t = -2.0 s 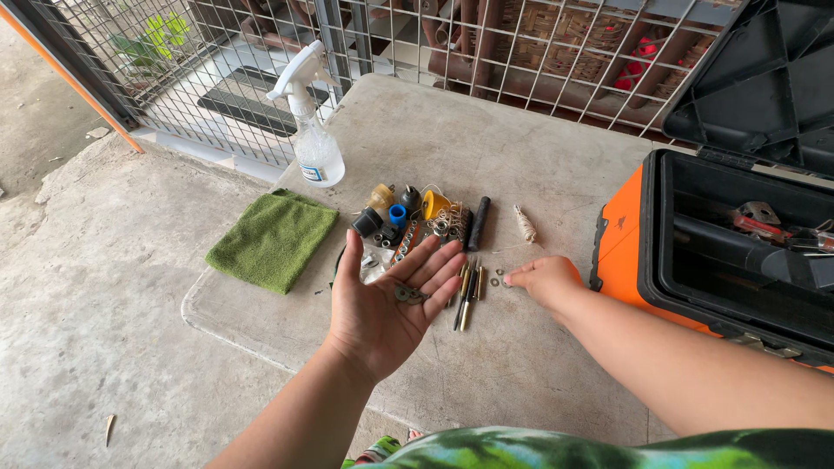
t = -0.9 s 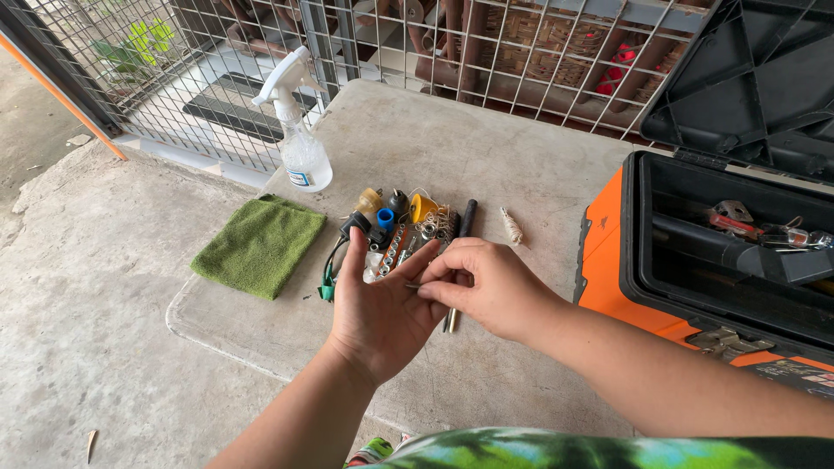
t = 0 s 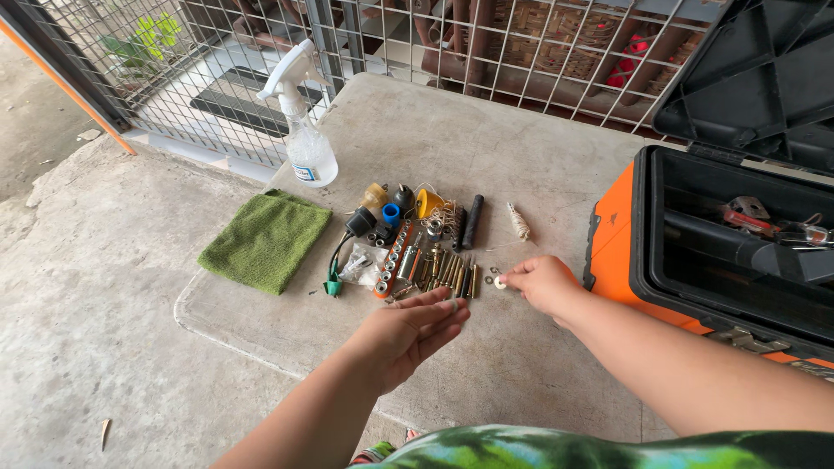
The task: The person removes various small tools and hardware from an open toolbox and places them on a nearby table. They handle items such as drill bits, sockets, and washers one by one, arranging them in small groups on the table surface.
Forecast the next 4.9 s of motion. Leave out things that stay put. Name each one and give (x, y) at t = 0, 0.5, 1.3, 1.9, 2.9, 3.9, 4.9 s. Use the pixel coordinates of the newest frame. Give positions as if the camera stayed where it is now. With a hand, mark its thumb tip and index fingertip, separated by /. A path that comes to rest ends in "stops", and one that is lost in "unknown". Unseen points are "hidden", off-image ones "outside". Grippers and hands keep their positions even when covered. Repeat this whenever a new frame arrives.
large flat metal washer: (499, 281) (489, 297) stops
left hand: (443, 305)/(448, 292) (480, 301)/(473, 288) (486, 263)/(483, 254) (474, 323)/(470, 315) (443, 299)/(434, 301) (811, 336)/(778, 335) outside
right hand: (498, 278)/(504, 283) (494, 288)/(506, 289) (509, 268)/(514, 275) (502, 260)/(511, 264) (488, 295)/(485, 302) outside outside

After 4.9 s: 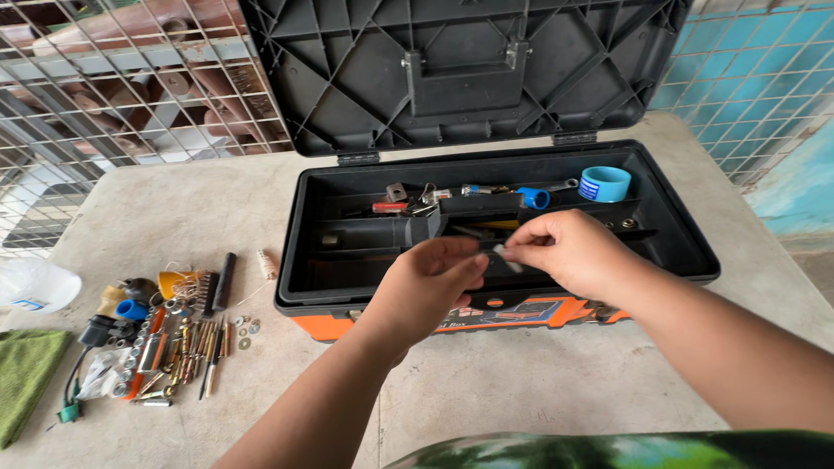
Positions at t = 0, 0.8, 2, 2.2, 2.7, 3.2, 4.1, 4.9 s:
white plastic wall plug: (508, 258) (488, 270) hidden hidden hidden hidden hidden hidden
round silver metal cap: hidden hidden (496, 239) (488, 238) (479, 241) (483, 249) (284, 294) (240, 294)
small black and silver socket: hidden hidden hidden hidden hidden (571, 252) (344, 268) (218, 271)
left hand: (482, 259)/(478, 252) (490, 245)/(493, 240) (489, 233)/(496, 249) (477, 234)/(485, 248) (468, 235)/(477, 249) (474, 239)/(481, 255) (272, 309)/(276, 293) (228, 298)/(216, 276)
right hand: (504, 255)/(504, 256) (636, 268)/(641, 253) (599, 241)/(595, 231) (606, 267)/(606, 262) (597, 270)/(597, 271) (583, 240)/(576, 243) (359, 259)/(354, 254) (221, 273)/(218, 265)

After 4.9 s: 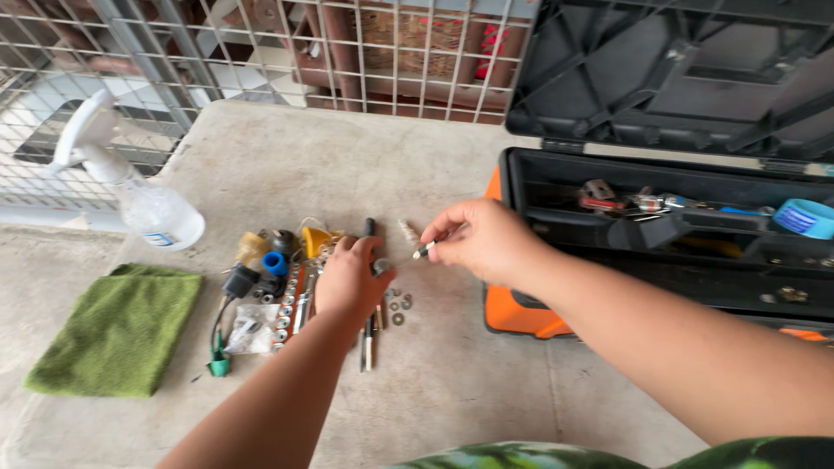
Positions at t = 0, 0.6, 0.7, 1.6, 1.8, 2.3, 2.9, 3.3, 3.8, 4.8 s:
white plastic wall plug: hidden hidden hidden (408, 312) (401, 319) (387, 335) (391, 342) stops
small black and silver socket: (424, 250) (376, 242) (376, 246) (380, 253) stops
short dark gray metal cylinder: hidden hidden hidden hidden hidden hidden hidden hidden (774, 295) (731, 294)
left hand: (390, 273)/(377, 247) (342, 310)/(342, 264) (343, 304)/(339, 265) (393, 318)/(363, 294) (400, 340)/(368, 308) (392, 371)/(374, 348) (544, 322)/(527, 305) (744, 343)/(711, 324) (801, 316)/(759, 302) (728, 246)/(757, 273)
right hand: (432, 253)/(427, 244) (382, 241)/(377, 234) (381, 245)/(375, 238) (383, 297)/(382, 300) (393, 305)/(393, 307) (394, 315)/(395, 308) (610, 294)/(585, 283) (769, 293)/(766, 285) (769, 294)/(762, 284) (806, 306)/(798, 285)

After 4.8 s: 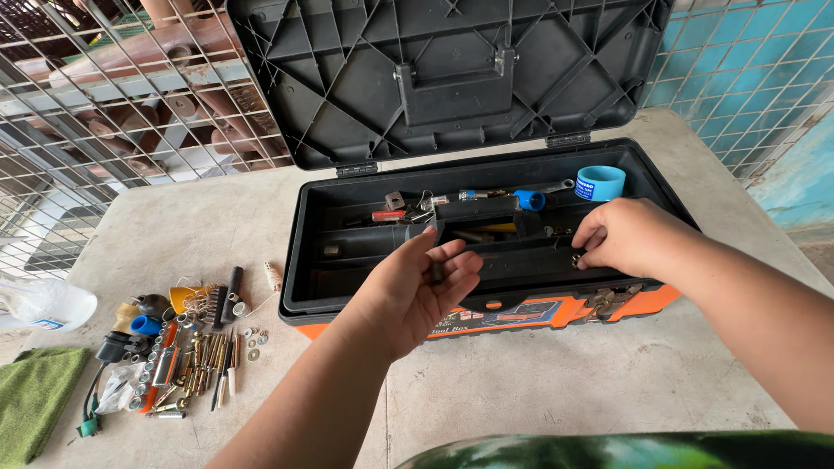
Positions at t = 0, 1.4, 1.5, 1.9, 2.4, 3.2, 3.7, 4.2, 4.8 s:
short dark gray metal cylinder: (435, 272) (433, 276) (433, 276) (436, 278) (434, 279) (448, 282) (463, 289) (461, 290) (458, 294)
small metal hex nut: hidden hidden hidden (592, 264) (584, 253) (570, 234) (472, 288) (471, 287) (467, 294)
left hand: (426, 229)/(460, 248) (424, 236)/(453, 253) (424, 236)/(453, 252) (427, 236)/(456, 253) (425, 238)/(455, 255) (436, 240)/(476, 256) (457, 257)/(495, 264) (448, 246)/(495, 263) (443, 251)/(491, 266)
right hand: (582, 264)/(580, 245) (580, 267)/(579, 255) (583, 264)/(583, 253) (591, 257)/(594, 248) (589, 271)/(583, 260) (575, 240)/(571, 238) (519, 242)/(518, 235) (590, 266)/(586, 253) (579, 266)/(577, 255)

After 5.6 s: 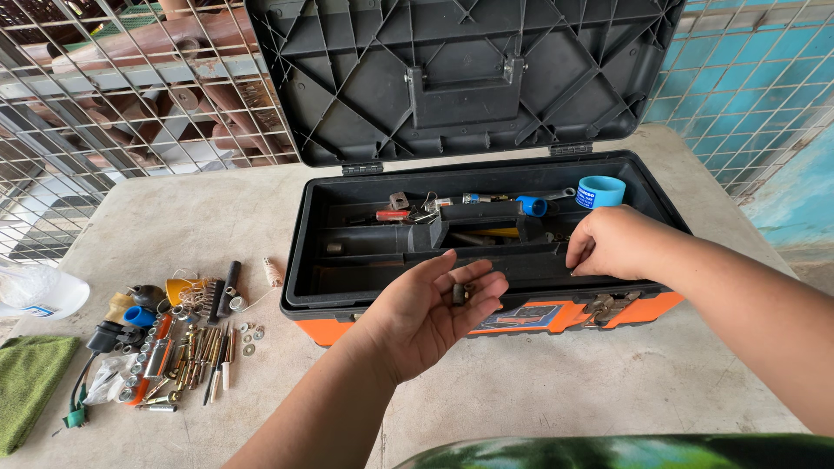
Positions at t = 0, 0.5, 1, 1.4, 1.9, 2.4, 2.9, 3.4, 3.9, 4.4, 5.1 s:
short dark gray metal cylinder: (457, 294) (457, 294) (458, 296) (455, 296) (454, 304) (372, 329) hidden hidden hidden hidden hidden
small metal hex nut: (467, 294) (467, 294) (467, 295) (464, 296) (464, 304) (383, 321) hidden hidden hidden hidden hidden
small metal hex nut: hidden hidden hidden hidden (546, 239) (390, 311) (234, 327) (238, 313) (257, 315) stops
left hand: (447, 251)/(491, 269) (447, 251)/(491, 269) (446, 252)/(491, 271) (445, 253)/(490, 270) (447, 262)/(487, 278) (379, 294)/(404, 297) (229, 365)/(246, 354) (149, 389)/(159, 387) (139, 392)/(150, 391) (182, 371)/(194, 369) (166, 373)/(183, 366)
right hand: (575, 277)/(573, 267) (579, 274)/(577, 267) (577, 275)/(576, 267) (577, 273)/(576, 264) (554, 238)/(548, 236) (396, 304)/(401, 299) (236, 328)/(239, 322) (237, 312)/(242, 305) (254, 307)/(258, 305) (173, 377)/(169, 368) (228, 316)/(236, 312)

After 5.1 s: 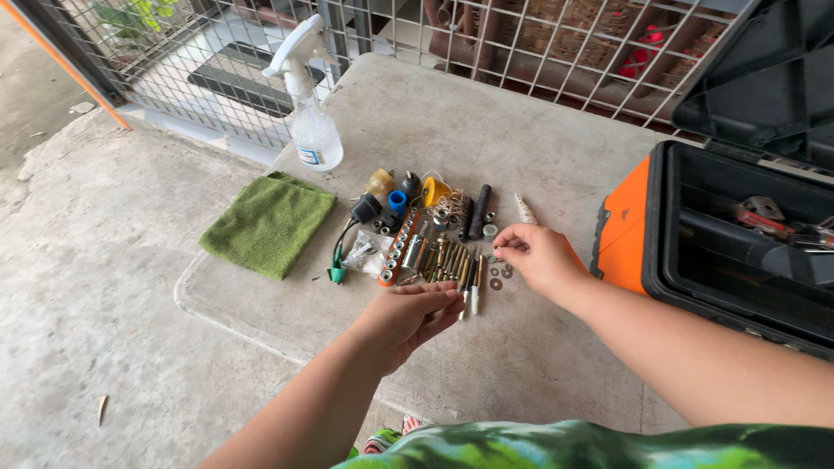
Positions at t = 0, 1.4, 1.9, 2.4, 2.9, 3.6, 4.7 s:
short dark gray metal cylinder: hidden (414, 305) (435, 295) (450, 307) (428, 305) (456, 295) (459, 296)
small metal hex nut: hidden hidden (446, 291) (458, 299) (501, 261) hidden hidden
small metal hex nut: hidden hidden hidden hidden (436, 310) (465, 288) (491, 278)
left hand: (449, 292)/(455, 289) (405, 263)/(440, 281) (389, 241)/(460, 271) (404, 249)/(474, 283) (392, 257)/(450, 279) (410, 243)/(477, 272) (443, 263)/(480, 273)
right hand: (496, 255)/(497, 252) (496, 263)/(501, 250) (462, 296)/(455, 281) (469, 307)/(469, 294) (504, 264)/(513, 258) (475, 294)/(475, 282) (495, 278)/(498, 274)

